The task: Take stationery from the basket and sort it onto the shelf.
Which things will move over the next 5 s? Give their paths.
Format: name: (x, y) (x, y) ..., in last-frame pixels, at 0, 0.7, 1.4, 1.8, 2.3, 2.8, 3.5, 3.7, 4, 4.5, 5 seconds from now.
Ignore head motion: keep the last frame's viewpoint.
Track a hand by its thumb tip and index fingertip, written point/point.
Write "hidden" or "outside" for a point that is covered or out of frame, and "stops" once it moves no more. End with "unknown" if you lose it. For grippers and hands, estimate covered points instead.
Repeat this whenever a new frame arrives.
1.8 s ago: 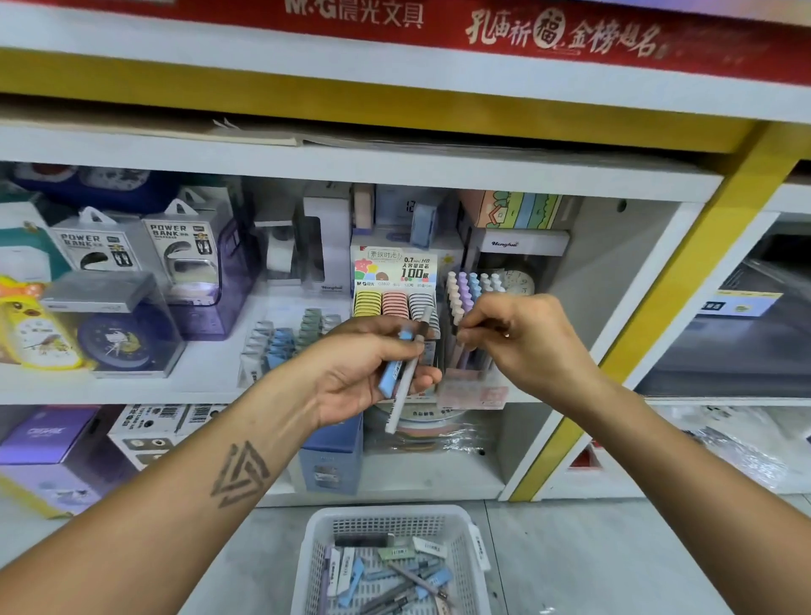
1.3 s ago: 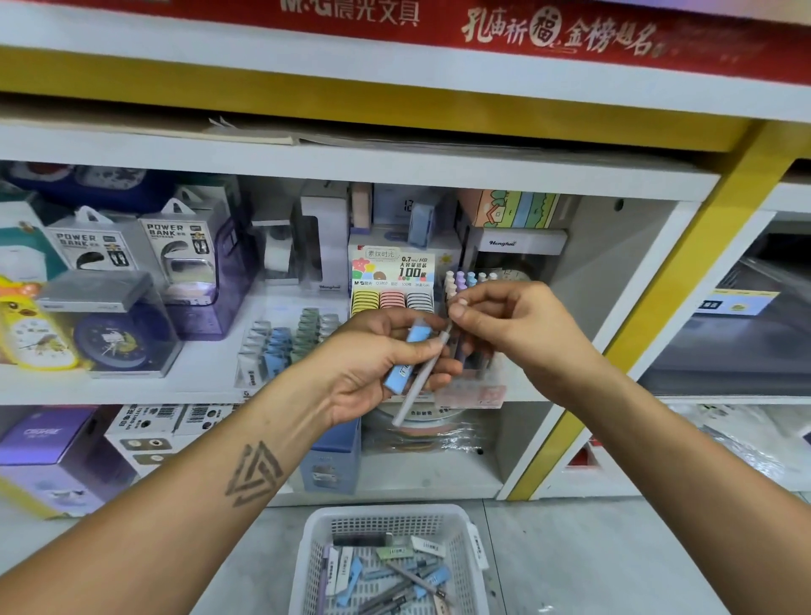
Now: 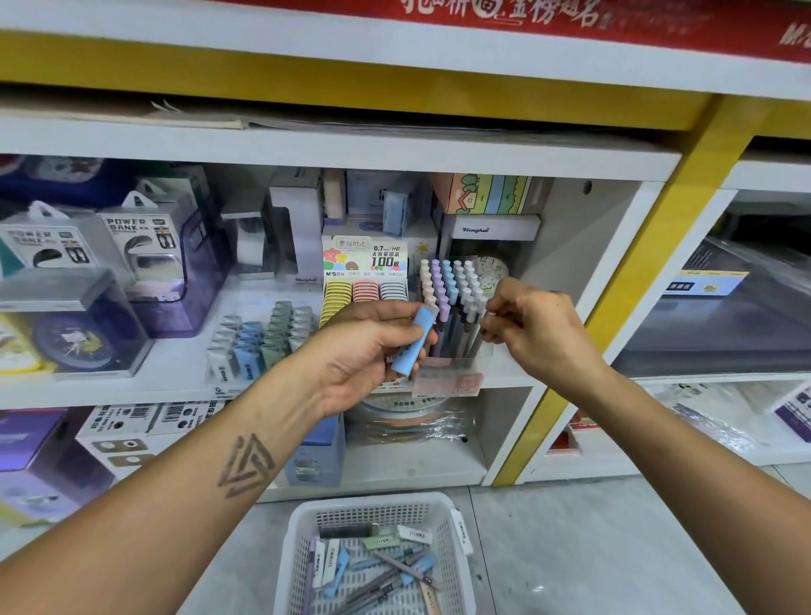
blue eraser: (413, 340) (413, 341) (334, 301) (260, 321) (242, 288) (250, 327) hidden hidden hidden hidden hidden
purple pen: (310, 573) (310, 573) (310, 573) (310, 573) (310, 573) (310, 573) (310, 573) (310, 573) (310, 573) (310, 573) (355, 536)
pale pink pen: (405, 569) (405, 569) (405, 569) (405, 569) (405, 569) (405, 569) (405, 569) (405, 569) (405, 569) (405, 569) (407, 545)
left hand: (421, 338)/(432, 318) (414, 348)/(421, 312) (233, 297)/(252, 287) (180, 361)/(220, 320) (177, 389)/(231, 328) (181, 392)/(233, 331) (291, 526)/(308, 514) (304, 567)/(296, 567) (328, 608)/(318, 590) (330, 591)/(317, 569) (362, 561)/(323, 548)
right hand: (494, 317)/(494, 318) (472, 325)/(474, 330) (356, 290)/(350, 284) (283, 306)/(271, 296) (250, 268)/(242, 262) (249, 311)/(242, 305) (379, 509)/(360, 516) (422, 563)/(412, 552) (424, 593)/(426, 582) (414, 580)/(420, 568) (396, 584)/(413, 581)

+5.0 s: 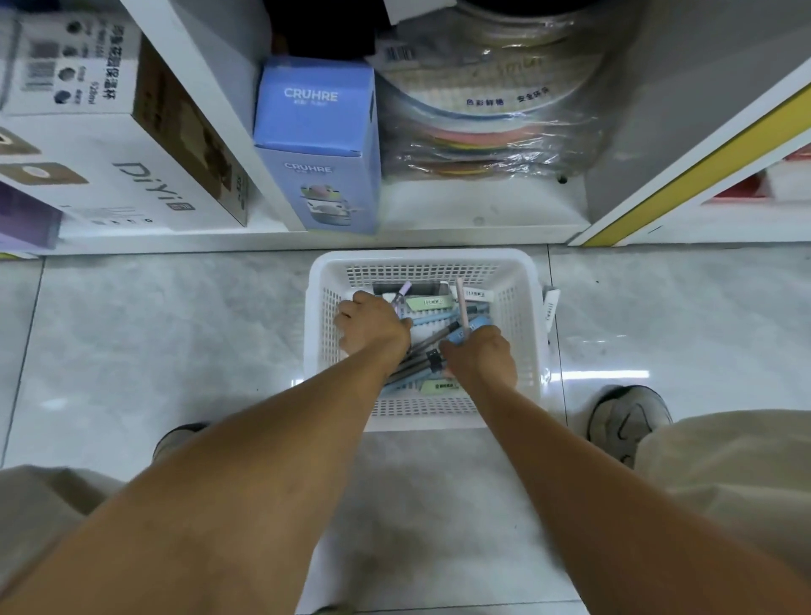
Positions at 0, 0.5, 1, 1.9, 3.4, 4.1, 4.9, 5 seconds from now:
purple pen: (400, 294) hidden hidden (420, 307) outside hidden hidden hidden
pale pink pen: (461, 306) (478, 309) (460, 316) (448, 321) outside hidden outside outside
left hand: (409, 319)/(361, 304) (408, 361)/(391, 324) (401, 360)/(399, 342) (463, 337)/(452, 321) unknown
right hand: (451, 344)/(470, 342) (466, 356)/(473, 350) (454, 362)/(465, 348) (487, 327)/(475, 328) unknown

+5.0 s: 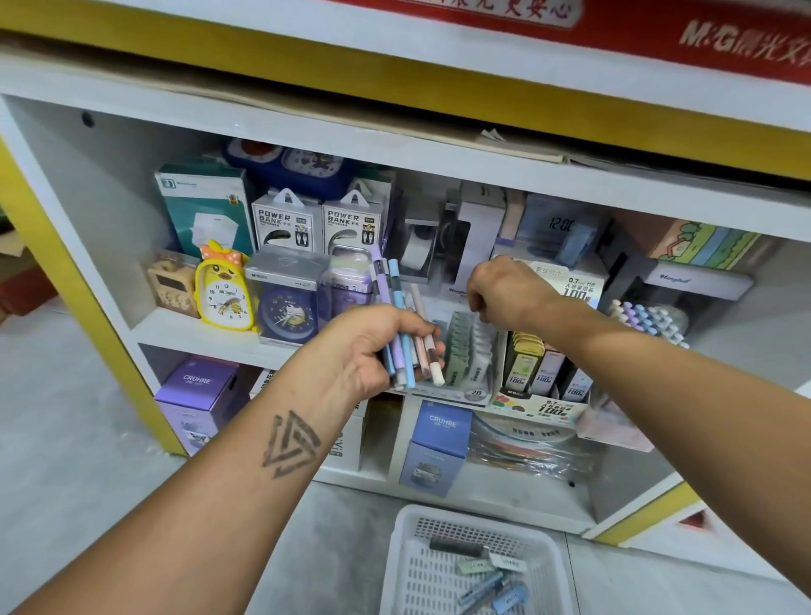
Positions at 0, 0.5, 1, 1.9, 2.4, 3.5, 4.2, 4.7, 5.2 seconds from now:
purple pen: (387, 311) (410, 303) (489, 308) (540, 345) (544, 350) (498, 336) (406, 311) (402, 319) (425, 322)
pale pink pen: (427, 334) (455, 333) (570, 312) (668, 383) (644, 390) hidden hidden hidden hidden
light blue pen: (402, 322) (426, 322) (506, 327) (554, 363) (563, 370) (523, 351) (426, 338) (422, 349) (445, 357)
light grey pen: hidden hidden hidden (546, 369) (553, 371) (511, 348) (418, 331) (412, 337) (435, 347)
pink eraser: hidden (442, 352) (519, 350) (562, 387) (574, 388) (547, 379) (500, 347) (487, 372) (483, 373)
white eraser: hidden hidden hidden hidden hidden hidden hidden (434, 336) (464, 348)
left hand: (430, 338)/(438, 335) (458, 339)/(458, 328) (551, 341)/(537, 331) (592, 380)/(587, 369) (592, 388)/(592, 372) (555, 361)/(548, 344) (447, 335)/(453, 331) (442, 349)/(446, 344) (474, 360)/(472, 341)
right hand: (496, 306)/(478, 306) (475, 292)/(479, 301) (612, 341)/(611, 332) (698, 359)/(684, 365) (665, 371)/(653, 370) (581, 380)/(555, 366) (517, 330)/(510, 318) (504, 360)/(500, 359) (477, 310)/(471, 312)

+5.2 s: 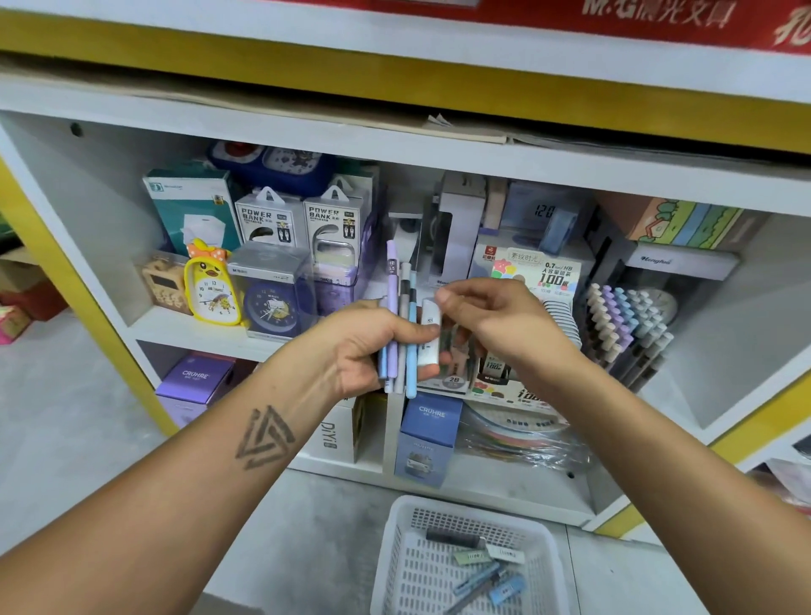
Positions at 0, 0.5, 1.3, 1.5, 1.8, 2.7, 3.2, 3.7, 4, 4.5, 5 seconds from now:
purple pen: (392, 308) (345, 297) (315, 302) (317, 304) (334, 306) (637, 314) (644, 365) (645, 368) (639, 365) (634, 368) (632, 375)
light blue pen: (412, 342) (365, 322) (335, 333) (335, 334) (350, 346) (517, 362) (567, 367) (582, 364) (589, 366) (558, 348) (557, 354)
grey pen: hidden hidden hidden hidden hidden (508, 367) (556, 369) (569, 367) (577, 369) (547, 349) (543, 352)
light grey pen: (402, 332) (355, 313) (326, 329) (326, 332) (341, 336) (503, 353) (545, 359) (557, 357) (563, 359) (532, 341) (529, 345)
white eraser: (430, 332) (439, 310) (400, 302) (398, 306) hidden hidden hidden hidden hidden hidden hidden
blue eraser: (383, 361) (342, 343) (305, 356) (307, 357) (319, 361) (493, 368) (534, 376) (546, 377) (551, 380) (522, 360) (517, 365)
left hand: (438, 343)/(440, 326) (383, 312)/(385, 310) (357, 321)/(351, 319) (358, 324)/(353, 324) (372, 330)/(374, 329) (544, 348)/(553, 352) (582, 359)/(596, 366) (598, 361)/(605, 363) (600, 360)/(607, 362) (573, 342)/(576, 342) (565, 348)/(572, 346)
right hand: (441, 295)/(437, 298) (459, 296)/(460, 288) (406, 296)/(402, 289) (402, 301)/(397, 294) (381, 259)/(371, 258) (696, 248)/(704, 247) (646, 344)/(655, 348) (654, 345)/(660, 352) (649, 336)/(652, 342) (646, 339)/(654, 344) (646, 349)/(652, 355)

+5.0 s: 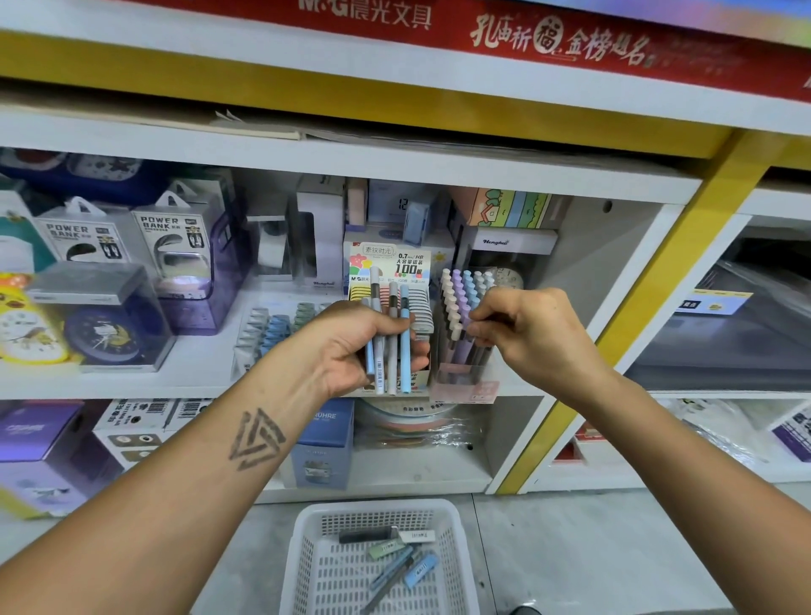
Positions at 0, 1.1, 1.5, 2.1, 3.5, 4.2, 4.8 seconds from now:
light blue pen: (404, 339) (485, 327) (479, 337) hidden hidden hidden hidden
grey pen: (392, 339) (420, 344) (424, 350) (449, 354) (503, 342) hidden hidden
light grey pen: (378, 334) (410, 344) (413, 351) (433, 359) (439, 358) (534, 312) (506, 350)
white eraser: hidden hidden hidden (421, 313) (420, 335) (437, 344) (446, 332)
blue eraser: (369, 355) (390, 356) (392, 363) (409, 355) (406, 361) (425, 357) (420, 356)
left hand: (409, 332)/(417, 329) (429, 340)/(442, 342) (432, 348)/(445, 348) (456, 343)/(465, 335) (453, 353)/(463, 343) (462, 337)/(475, 331) (462, 343)/(475, 343)
right hand: (475, 322)/(479, 327) (491, 302)/(494, 297) (480, 313)/(482, 312) (485, 284)/(483, 279) (508, 315)/(508, 310) (570, 259)/(577, 247) (515, 324)/(527, 330)

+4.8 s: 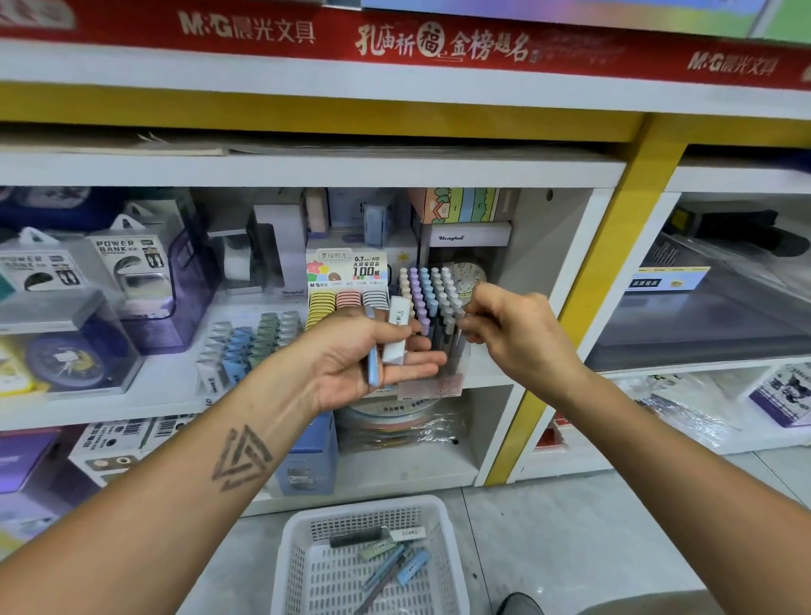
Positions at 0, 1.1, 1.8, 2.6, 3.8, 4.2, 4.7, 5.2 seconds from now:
white eraser: (397, 330) (344, 286) (277, 290) hidden hidden hidden hidden hidden
blue eraser: (373, 355) (297, 333) (199, 328) (198, 332) (243, 330) (244, 334) hidden hidden
left hand: (412, 338)/(425, 337) (343, 298)/(335, 300) (205, 332)/(208, 338) (200, 326)/(214, 315) (200, 381)/(238, 358) (191, 384)/(237, 361) (306, 552)/(313, 535) (365, 587)/(366, 534)
right hand: (465, 316)/(476, 320) (365, 303)/(364, 291) (287, 276)/(278, 276) (249, 289)/(242, 291) (241, 314)/(238, 306) (245, 313)/(234, 306) (392, 528)/(384, 523) (425, 572)/(408, 526)

